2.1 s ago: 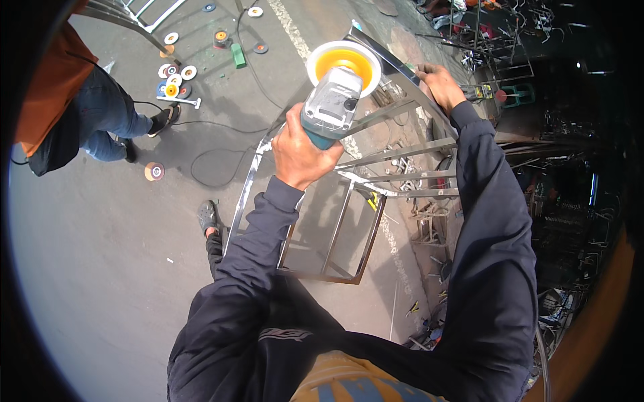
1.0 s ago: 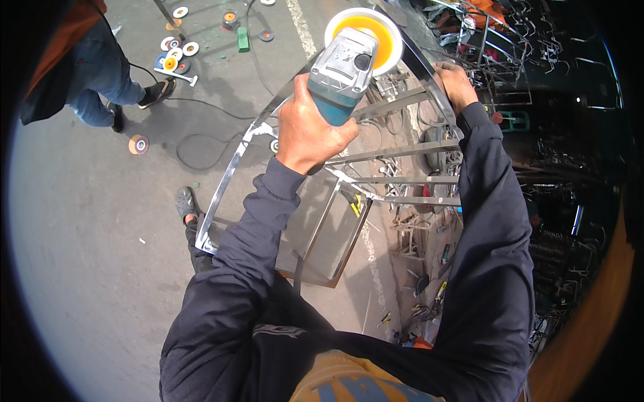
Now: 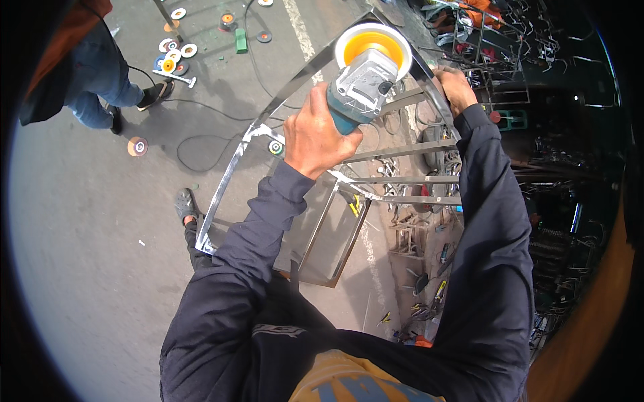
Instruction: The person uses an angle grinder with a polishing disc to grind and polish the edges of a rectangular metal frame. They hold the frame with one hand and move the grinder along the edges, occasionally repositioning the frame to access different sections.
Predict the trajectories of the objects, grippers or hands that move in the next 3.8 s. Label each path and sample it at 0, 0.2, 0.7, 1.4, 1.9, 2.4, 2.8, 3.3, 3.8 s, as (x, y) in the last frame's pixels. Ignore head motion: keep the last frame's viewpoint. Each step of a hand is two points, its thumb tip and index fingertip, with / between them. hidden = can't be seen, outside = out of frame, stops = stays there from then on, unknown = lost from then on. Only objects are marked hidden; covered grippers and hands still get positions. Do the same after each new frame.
teal angle grinder with polishing disc: (360, 87) (324, 57) (317, 56) (370, 95) (306, 63) (334, 79) (293, 100) (331, 67) (294, 47)
left hand: (352, 128)/(327, 83) (336, 98)/(298, 61) (337, 93)/(298, 58) (360, 124)/(338, 87) (326, 96)/(288, 70) (342, 111)/(308, 80) (315, 123)/(280, 106) (345, 105)/(307, 74) (301, 59)/(306, 44)
right hand: (425, 64)/(424, 74) (424, 66)/(423, 75) (425, 66)/(423, 75) (432, 62)/(426, 74) (433, 61)/(431, 72) (435, 63)/(434, 73) (437, 64)/(434, 72) (436, 63)/(434, 71) (436, 80)/(437, 87)

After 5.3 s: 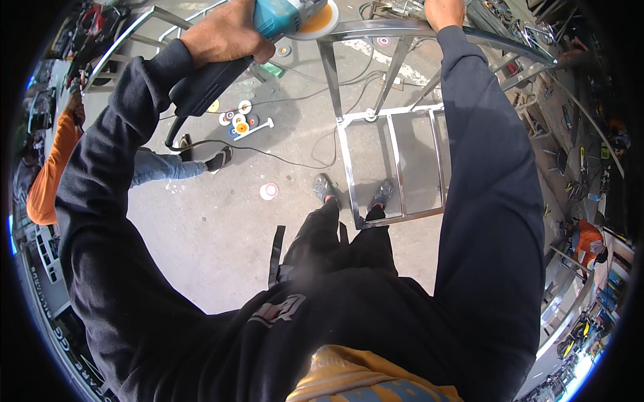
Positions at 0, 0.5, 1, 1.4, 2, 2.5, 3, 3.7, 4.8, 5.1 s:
teal angle grinder with polishing disc: (257, 30) (244, 41) (248, 55) (361, 22) (256, 58) (238, 63) (247, 47) (281, 206) (302, 215) (302, 218)
steel chair-shaped frame: (402, 111) (401, 114) (421, 113) (450, 113) (429, 112) (429, 112) (423, 114) (393, 112) (388, 117) (390, 118)
small green polishing compound piece: hidden hidden hidden hidden (444, 260) (443, 240) (448, 197) (337, 28) (342, 28) (342, 26)
left hand: (259, 55)/(262, 17) (257, 65)/(244, 40) (276, 78)/(249, 70) (380, 47)/(349, 31) (283, 79)/(258, 75) (266, 82)/(240, 79) (274, 61)/(253, 60) (289, 206)/(286, 199) (308, 213)/(304, 205) (309, 217)/(304, 207)
right hand: outside outside outside outside (440, 257)/(442, 259) (442, 238)/(443, 239) (444, 197)/(445, 194) (341, 25)/(336, 15) (345, 43)/(347, 36) (347, 39)/(351, 34)

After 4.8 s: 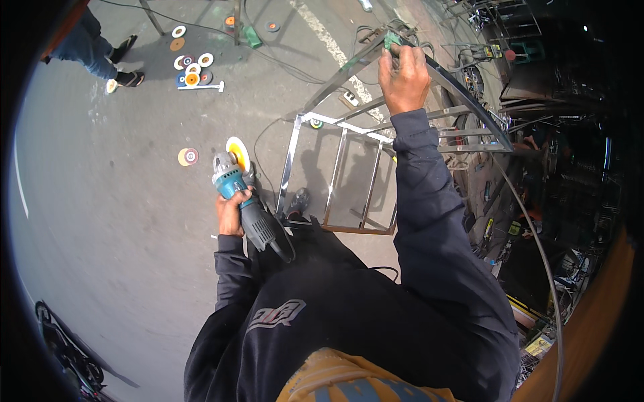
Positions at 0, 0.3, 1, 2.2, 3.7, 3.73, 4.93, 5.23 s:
teal angle grinder with polishing disc: (238, 193) (236, 196) (234, 191) (234, 187) (338, 87) (340, 85) (346, 71) (343, 67)
steel chair-shaped frame: (364, 132) (364, 133) (363, 132) (371, 145) (391, 139) stops
small green polishing compound piece: (392, 44) (393, 43) (387, 50) hidden (464, 61) (464, 62) (458, 59) (458, 57)
left hand: (246, 193)/(242, 183) (245, 198)/(240, 185) (243, 193)/(236, 182) (241, 188)/(238, 175) (352, 96)/(352, 82) (353, 95)/(353, 82) (361, 87)/(347, 64) (360, 81)/(351, 59)
right hand: (385, 56)/(392, 53) (388, 54)/(395, 53) (381, 60)/(388, 57) (406, 49)/(408, 41) (462, 59)/(465, 60) (462, 59)/(465, 61) (456, 58)/(460, 60) (456, 60)/(460, 61)

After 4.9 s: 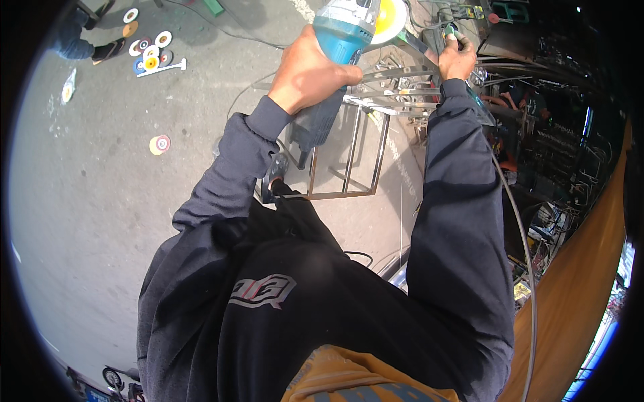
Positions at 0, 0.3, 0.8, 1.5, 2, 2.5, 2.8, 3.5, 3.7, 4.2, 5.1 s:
teal angle grinder with polishing disc: (336, 52) (333, 49) (330, 50) (326, 64) (267, 119) (243, 131) (234, 133) (309, 77) (320, 65) (326, 63) (314, 76)
steel chair-shaped frame: (374, 106) (375, 105) (374, 104) (373, 105) (350, 109) (344, 113) (343, 111) (368, 107) stops
small green polishing compound piece: (450, 32) (449, 30) (449, 31) (445, 25) (393, 31) (426, 35) (441, 38) (462, 43) (449, 39) stops
left hand: (354, 72)/(336, 43) (355, 67)/(341, 39) (350, 65)/(340, 40) (342, 82)/(334, 52) (280, 136)/(271, 107) (258, 144)/(248, 117) (252, 145)/(242, 120) (323, 91)/(321, 73) (335, 76)/(332, 66) (345, 76)/(338, 62) (336, 83)/(331, 71)
right hand: (447, 32)/(451, 33) (447, 33)/(451, 33) (447, 33)/(451, 34) (443, 27)/(449, 24) (399, 23)/(395, 17) (398, 19)/(390, 14) (399, 17)/(394, 13) (458, 42)/(460, 41) (449, 41)/(454, 41) stops

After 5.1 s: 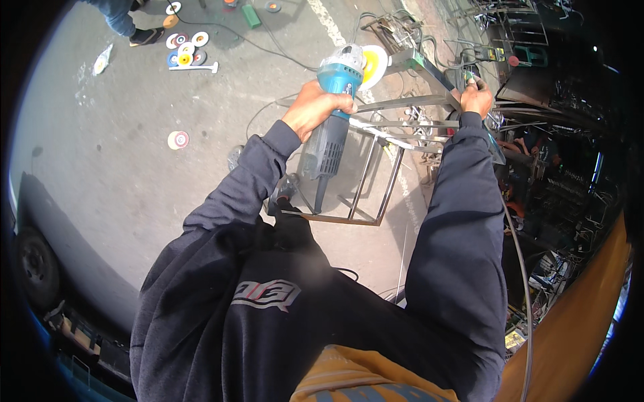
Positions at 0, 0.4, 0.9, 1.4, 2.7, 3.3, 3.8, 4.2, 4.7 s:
teal angle grinder with polishing disc: (337, 95) (345, 89) (354, 83) (357, 78) (341, 95) (341, 89) (359, 77) (351, 82) (333, 89)
steel chair-shaped frame: (380, 134) (381, 134) (381, 135) (381, 136) (383, 134) (395, 138) (394, 138) stops
small green polishing compound piece: (470, 76) (470, 77) (470, 76) (469, 76) (476, 80) (484, 83) stops
left hand: (356, 105)/(353, 93) (364, 106)/(360, 93) (372, 101)/(368, 87) (376, 97)/(372, 79) (357, 109)/(355, 97) (353, 108)/(353, 96) (372, 95)/(372, 75) (365, 98)/(363, 82) (347, 105)/(345, 95)
right hand: (469, 78)/(472, 77) (469, 79)/(473, 78) (469, 78)/(474, 78) (468, 78)/(472, 77) (474, 81)/(478, 80) (484, 87)/(486, 86) stops

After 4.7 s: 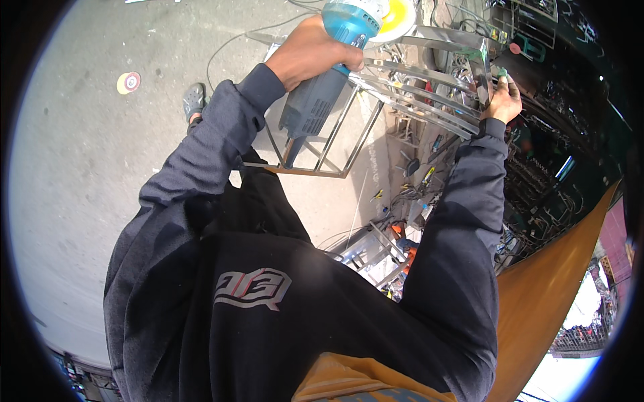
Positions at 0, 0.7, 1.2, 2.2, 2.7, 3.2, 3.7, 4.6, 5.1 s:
teal angle grinder with polishing disc: (342, 38) (280, 72) (394, 38) (401, 45) (389, 47) (394, 31) (398, 31) (401, 23) (441, 54)
steel chair-shaped frame: (380, 95) (364, 96) stops
small green polishing compound piece: (501, 73) (478, 15) (488, 33) (493, 35) (495, 32) (495, 33) (496, 36) (497, 35) (496, 30)
left hand: (358, 64)/(355, 49) (310, 73)/(290, 58) (418, 57)/(377, 32) (423, 64)/(388, 37) (413, 67)/(374, 40) (416, 53)/(372, 26) (418, 54)/(375, 28) (418, 47)/(373, 19) (425, 72)/(409, 50)
right hand: (502, 76)/(501, 73) (479, 22)/(480, 15) (490, 36)/(492, 29) (493, 39)/(492, 32) (496, 37)/(496, 31) (495, 37)/(497, 31) (497, 41)/(498, 34) (498, 39)/(501, 34) (497, 35)/(498, 29)

